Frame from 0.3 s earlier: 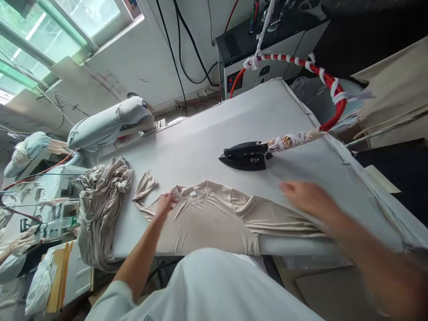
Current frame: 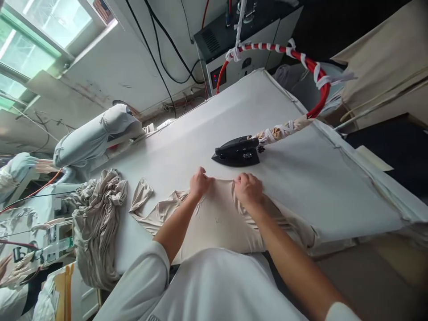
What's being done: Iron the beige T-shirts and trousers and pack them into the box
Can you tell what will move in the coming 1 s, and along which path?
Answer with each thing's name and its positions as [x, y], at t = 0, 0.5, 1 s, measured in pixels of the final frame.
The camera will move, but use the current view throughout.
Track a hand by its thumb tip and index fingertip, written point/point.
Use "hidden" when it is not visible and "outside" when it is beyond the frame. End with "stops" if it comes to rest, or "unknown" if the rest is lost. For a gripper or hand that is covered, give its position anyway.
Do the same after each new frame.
black steam iron with red hose: [237, 152] [230, 156] [218, 186]
beige long-sleeved T-shirt: [217, 218] [215, 220] [201, 226]
left hand: [213, 177]/[205, 173] [214, 179]/[204, 178] [170, 197]/[172, 194]
right hand: [230, 182]/[231, 180] [216, 164]/[227, 158] [203, 181]/[215, 176]

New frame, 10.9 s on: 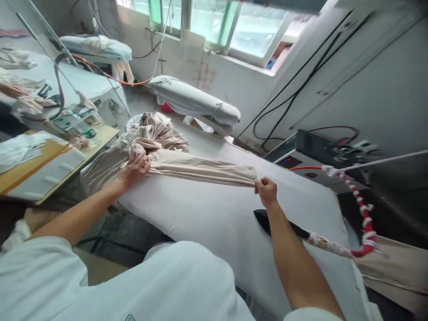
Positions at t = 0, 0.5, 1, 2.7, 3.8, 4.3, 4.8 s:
black steam iron with red hose: [274, 225] [277, 227] [204, 212] [303, 259] stops
beige long-sleeved T-shirt: [184, 166] [184, 201] [185, 195] [265, 207] [246, 196] [282, 148] [346, 65]
left hand: [145, 168]/[151, 165] [251, 238]/[252, 220] [180, 177]/[174, 177] [261, 212]/[262, 197] [224, 225]/[228, 215] unknown
right hand: [256, 180]/[260, 186] [271, 220]/[276, 219] [202, 221]/[205, 219] unknown

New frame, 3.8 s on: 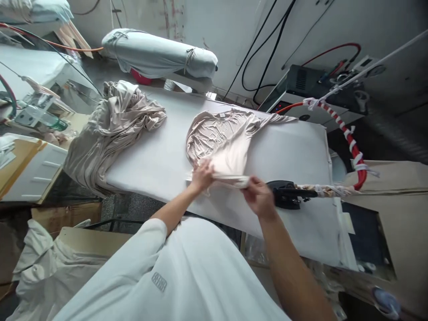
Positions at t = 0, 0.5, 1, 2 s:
beige long-sleeved T-shirt: [222, 147] [246, 80] outside [214, 151]

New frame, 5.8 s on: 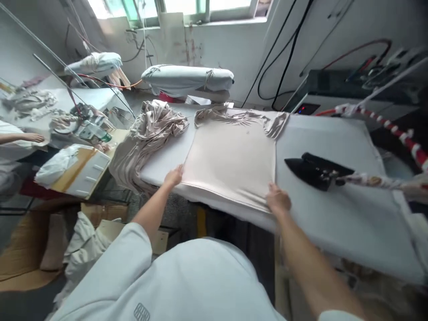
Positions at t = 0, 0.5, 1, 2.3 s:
black steam iron with red hose: [316, 172] [316, 172] [316, 172] [262, 173]
beige long-sleeved T-shirt: [231, 159] [225, 209] [244, 190] [235, 188]
right hand: [268, 192]/[267, 187] [243, 273]/[237, 266] unknown

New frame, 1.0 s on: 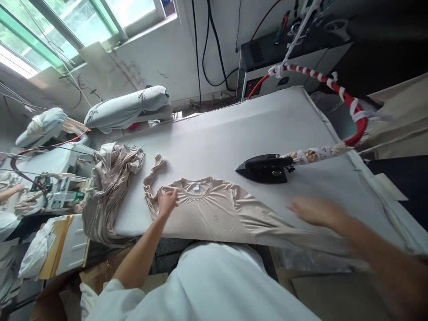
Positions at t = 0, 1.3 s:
black steam iron with red hose: [264, 169] [222, 185]
beige long-sleeved T-shirt: [211, 212] [202, 213]
left hand: [176, 189]/[178, 196] [176, 184]/[178, 183]

